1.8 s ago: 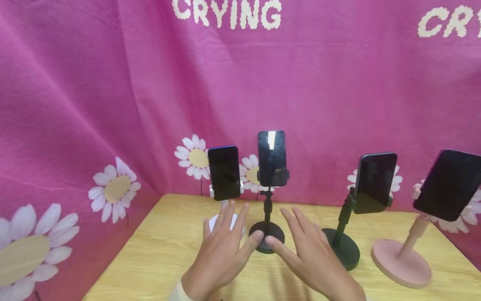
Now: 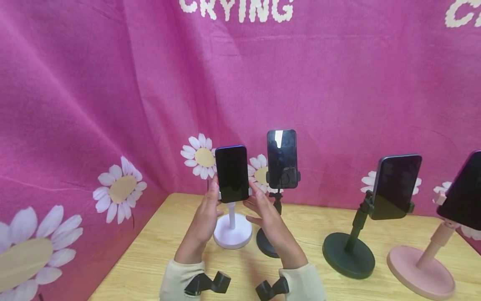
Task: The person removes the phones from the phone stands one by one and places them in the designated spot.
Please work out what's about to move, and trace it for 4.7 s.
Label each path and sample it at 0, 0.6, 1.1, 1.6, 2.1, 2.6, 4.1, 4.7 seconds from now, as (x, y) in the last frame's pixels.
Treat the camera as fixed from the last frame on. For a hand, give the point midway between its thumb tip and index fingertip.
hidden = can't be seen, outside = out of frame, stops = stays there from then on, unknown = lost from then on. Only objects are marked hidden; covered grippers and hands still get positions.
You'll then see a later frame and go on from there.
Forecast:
blue-edged smartphone: (232, 174) (233, 177) (235, 182) (236, 189) (239, 193) (242, 200) (273, 220) (274, 221)
white phone stand: (232, 217) (233, 220) (234, 226) (237, 232) (238, 238) (239, 245) (265, 264) (265, 265)
left hand: (221, 177) (223, 179) (230, 183) (232, 198) (232, 200) (234, 208) (267, 221) (266, 223)
right hand: (256, 184) (256, 185) (251, 192) (252, 199) (253, 204) (254, 209) (282, 236) (279, 197)

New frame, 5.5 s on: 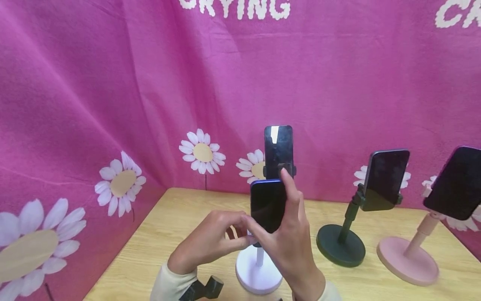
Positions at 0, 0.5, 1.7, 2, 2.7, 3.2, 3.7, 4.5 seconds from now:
blue-edged smartphone: (268, 212) (266, 210) (264, 211) (266, 211) (273, 215) (278, 221) (275, 228) (341, 257)
left hand: (259, 232) (257, 228) (256, 228) (253, 232) (250, 235) (252, 235) stops
right hand: (265, 195) (263, 189) (263, 187) (265, 188) (268, 191) (271, 195) (271, 203) (334, 228)

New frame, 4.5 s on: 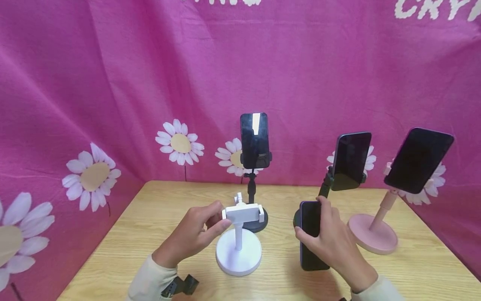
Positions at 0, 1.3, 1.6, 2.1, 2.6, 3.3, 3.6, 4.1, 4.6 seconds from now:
blue-edged smartphone: (313, 235) (313, 264) (312, 263) (314, 256) (310, 248) stops
white phone stand: (239, 236) (239, 234) (239, 233) (238, 228) (223, 226) (211, 207) (211, 198) (211, 195) (211, 185)
left hand: (232, 220) (231, 219) (231, 219) (226, 214) (206, 212) (195, 190) (198, 182) (199, 175) (202, 169)
right hand: (307, 209) (310, 238) (308, 235) (304, 235) (304, 243) (305, 244) (304, 244) (305, 244) (301, 230)

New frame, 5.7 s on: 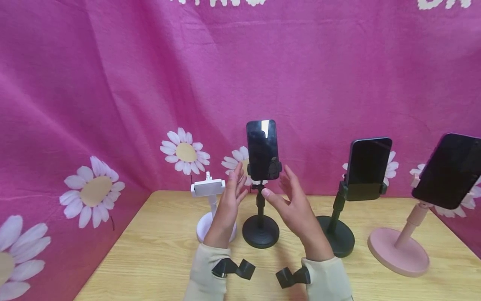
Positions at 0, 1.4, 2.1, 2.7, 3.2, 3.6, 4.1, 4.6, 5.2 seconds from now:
black smartphone: (263, 150) (265, 161) (265, 176) (268, 189) (269, 188) (268, 187) (269, 188) (271, 190) (274, 189)
black phone stand: (261, 203) (262, 217) (262, 234) (264, 249) stops
left hand: (243, 165) (250, 174) (258, 193) (259, 211) (259, 211) (258, 211) (259, 212) (257, 214) (253, 216)
right hand: (277, 176) (280, 178) (277, 192) (280, 207) (278, 199) (271, 178) (265, 178) (269, 177) (271, 178)

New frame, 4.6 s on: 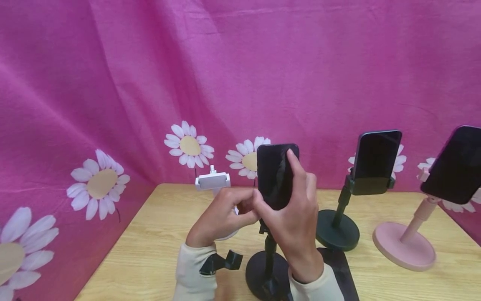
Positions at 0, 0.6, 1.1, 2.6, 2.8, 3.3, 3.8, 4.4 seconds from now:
black smartphone: (277, 184) (280, 183) (283, 185) (313, 193) (329, 201) (343, 249) (374, 277) (377, 285)
black phone stand: (270, 244) (270, 245) (270, 244) (271, 241) (272, 239) (273, 237) (274, 233) (273, 232)
left hand: (262, 208) (258, 210) (257, 211) (262, 208) (264, 207) (265, 202) (266, 195) (267, 195)
right hand: (274, 172) (277, 173) (280, 174) (316, 177) (327, 184) (333, 225) (360, 254) (366, 280)

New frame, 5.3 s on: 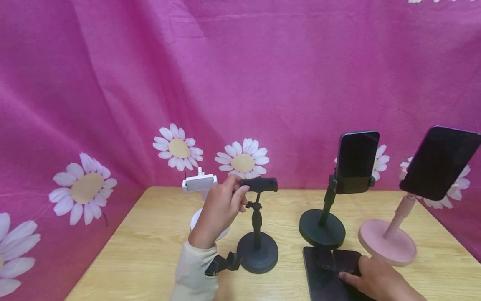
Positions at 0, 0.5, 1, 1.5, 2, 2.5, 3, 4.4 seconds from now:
black phone stand: (257, 220) (252, 208) (247, 203) (243, 199) stops
light-blue-edged smartphone: (356, 163) (356, 163) (356, 163) (356, 163) (356, 163) (356, 163) (356, 163) (298, 167)
dark green phone stand: (329, 198) (329, 198) (329, 198) (329, 198) (329, 198) (329, 198) (329, 198) (283, 205)
left hand: (250, 186) (245, 176) (239, 170) (237, 166) (234, 163) (279, 168) (336, 179) (282, 176)
right hand: (345, 273) (345, 273) (346, 273) (346, 272) (348, 272) (358, 209) (367, 177) (307, 187)

